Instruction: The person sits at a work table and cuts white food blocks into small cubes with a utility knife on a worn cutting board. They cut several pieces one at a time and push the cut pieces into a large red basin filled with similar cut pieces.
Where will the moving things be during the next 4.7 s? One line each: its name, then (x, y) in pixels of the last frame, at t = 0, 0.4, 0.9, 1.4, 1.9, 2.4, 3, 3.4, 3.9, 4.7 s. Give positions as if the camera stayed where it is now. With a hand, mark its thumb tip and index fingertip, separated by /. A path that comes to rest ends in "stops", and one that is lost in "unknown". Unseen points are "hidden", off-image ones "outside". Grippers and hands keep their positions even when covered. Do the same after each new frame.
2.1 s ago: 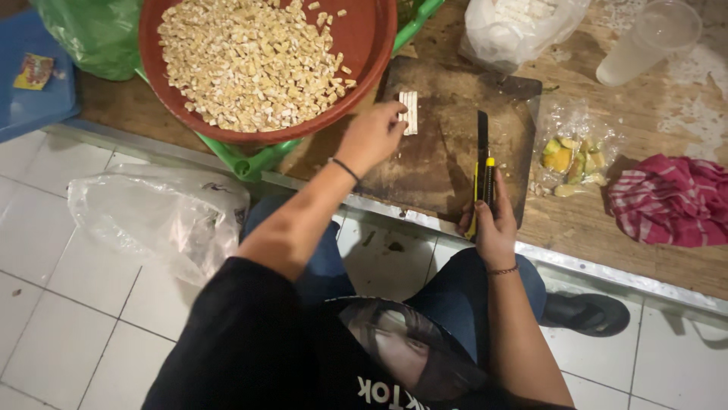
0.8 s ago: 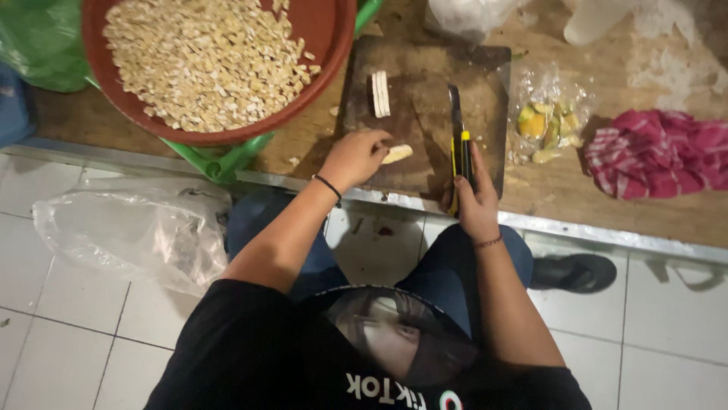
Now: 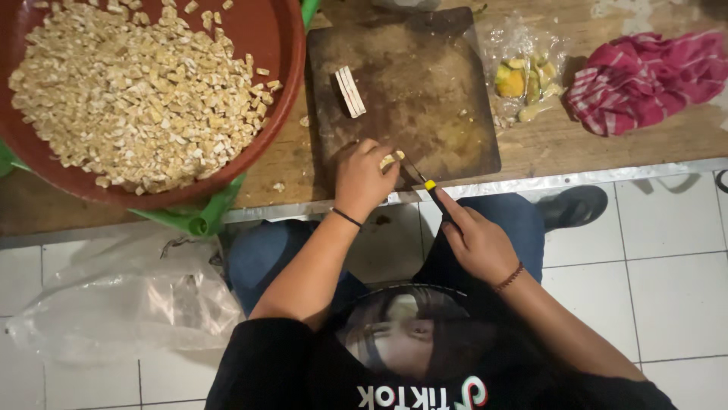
yellow and black utility knife: (430, 184) (417, 183) (412, 179) (414, 203) (409, 203) (400, 191) (417, 206) (401, 200) (398, 197) (407, 207)
white tempeh strip: (389, 159) (383, 158) (383, 158) (380, 170) (372, 175) (372, 171) (371, 176) stops
left hand: (396, 164)/(392, 152) (390, 159)/(386, 155) (389, 161)/(386, 158) (386, 169)/(382, 166) (378, 181)/(377, 165) (380, 175)/(377, 166) (378, 183)/(373, 168) (376, 177)/(372, 166) (376, 176)/(373, 171) (374, 184)/(371, 174)
right hand: (446, 227)/(439, 189) (434, 224)/(426, 186) (430, 217)/(421, 181) (430, 242)/(422, 206) (425, 245)/(420, 208) (417, 229)/(409, 192) (432, 247)/(425, 209) (420, 239)/(410, 202) (416, 235)/(407, 198) (425, 246)/(417, 209)

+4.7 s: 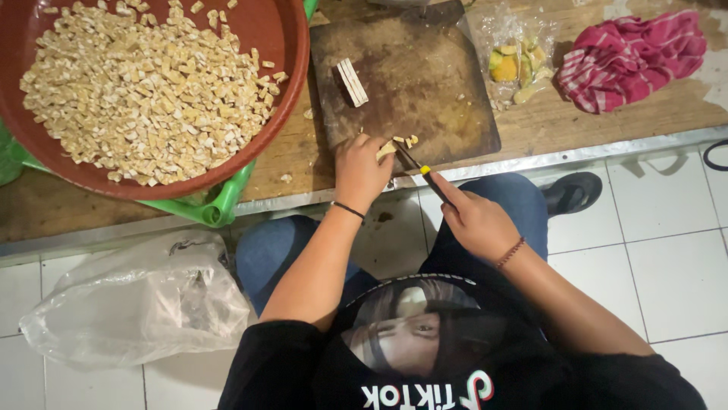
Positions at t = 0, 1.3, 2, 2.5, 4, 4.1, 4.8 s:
yellow and black utility knife: (425, 171) (427, 176) (411, 163) (417, 169) (419, 178) (426, 176) (410, 171)
right hand: (446, 208)/(436, 171) (448, 212)/(436, 176) (434, 197)/(419, 163) (441, 205)/(426, 170) (442, 213)/(429, 178) (447, 212)/(435, 177) (431, 207)/(417, 172)

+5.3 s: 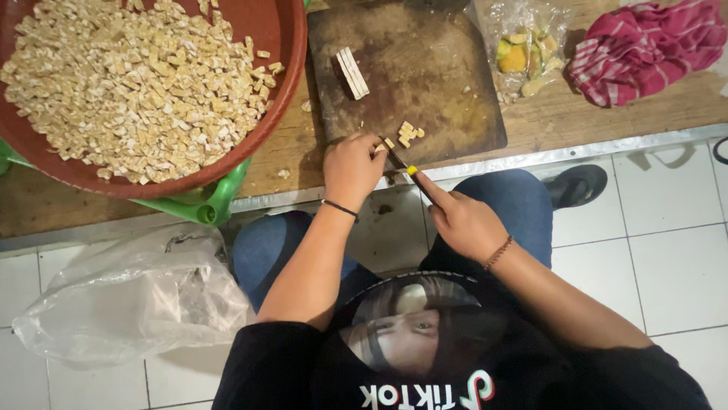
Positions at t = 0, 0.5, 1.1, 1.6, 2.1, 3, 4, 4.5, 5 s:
yellow and black utility knife: (412, 171) (422, 176) (406, 168) (417, 182) (411, 179) (405, 174) (410, 187) (408, 176) (426, 184)
right hand: (434, 210)/(420, 171) (442, 217)/(431, 178) (428, 204)/(414, 168) (439, 220)/(426, 183) (434, 218)/(420, 181) (427, 210)/(413, 174) (433, 225)/(418, 188) (431, 213)/(417, 178) (451, 221)/(439, 184)

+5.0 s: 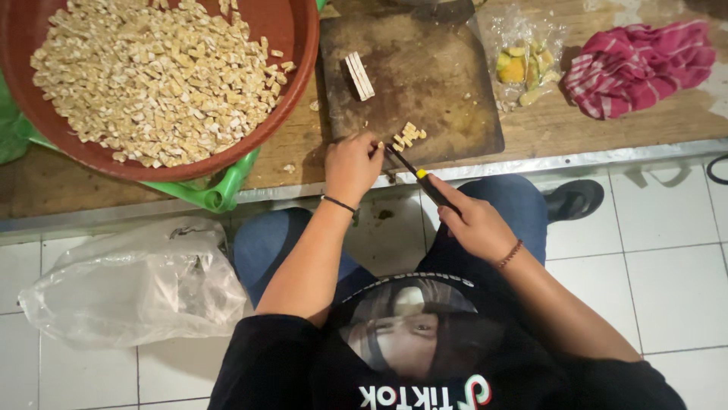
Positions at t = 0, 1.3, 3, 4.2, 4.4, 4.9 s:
yellow and black utility knife: (421, 174) (493, 74) (488, 75) (489, 76) (490, 77) (494, 81)
white tempeh strip: (355, 77) (355, 77) (355, 77) (349, 70) (349, 69) (388, 133)
handful of small tempeh cubes: (407, 137) (438, 98) hidden hidden hidden hidden
left hand: (380, 148)/(375, 146) (451, 97)/(445, 87) unknown
right hand: (443, 210)/(433, 175) (495, 117)/(503, 77) (491, 119)/(498, 79) (492, 120)/(500, 80) (493, 122)/(498, 82) (496, 125)/(508, 86)

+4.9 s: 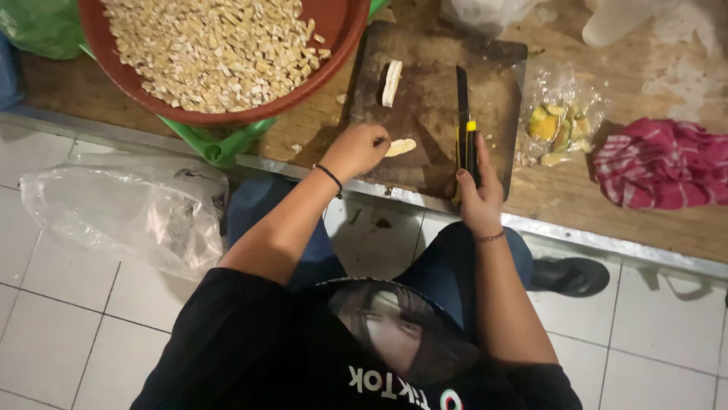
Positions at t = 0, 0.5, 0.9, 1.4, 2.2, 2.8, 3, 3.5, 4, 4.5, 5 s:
yellow and black utility knife: (471, 129) (413, 179) (395, 173) (387, 166) (380, 180) (377, 173) (379, 186) (373, 181) (371, 171) (382, 186) (367, 176)
white tempeh strip: (398, 147) (386, 153) (376, 146) (374, 145) (365, 149) (366, 149) (367, 149) (361, 151) (362, 149) (360, 153) (357, 152)
left hand: (392, 140)/(390, 137) (389, 156)/(390, 146) (378, 144)/(377, 138) (376, 142)/(374, 138) (364, 152)/(368, 138) (365, 151)/(364, 143) (365, 151)/(364, 143) (360, 155)/(362, 142) (362, 151)/(360, 142) (359, 158)/(355, 142) (357, 155)/(356, 143)
right hand: (463, 172)/(483, 138) (419, 221)/(425, 185) (398, 215)/(402, 177) (390, 208)/(394, 172) (383, 224)/(387, 185) (379, 215)/(384, 178) (382, 228)/(386, 191) (376, 225)/(381, 186) (375, 212)/(379, 175) (382, 229)/(388, 190) (371, 219)/(374, 180)

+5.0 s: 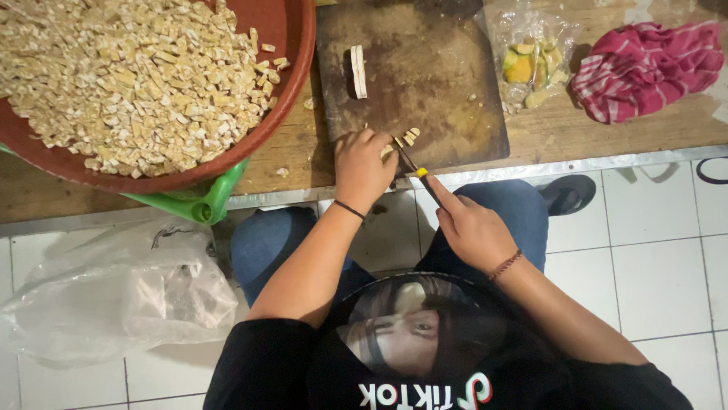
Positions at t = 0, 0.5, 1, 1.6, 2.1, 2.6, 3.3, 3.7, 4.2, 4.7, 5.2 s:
yellow and black utility knife: (422, 172) (423, 179) (424, 183) (418, 178) (427, 191) (417, 183) (420, 186) (425, 184) (410, 176) (431, 190) (414, 184)
right hand: (441, 213)/(431, 174) (442, 219)/(433, 181) (443, 226)/(435, 186) (436, 218)/(427, 179) (447, 228)/(437, 191) (436, 225)/(427, 186) (440, 225)/(430, 187) (444, 225)/(436, 187) (431, 214)/(421, 178) (447, 228)/(439, 192) (436, 221)/(424, 184)

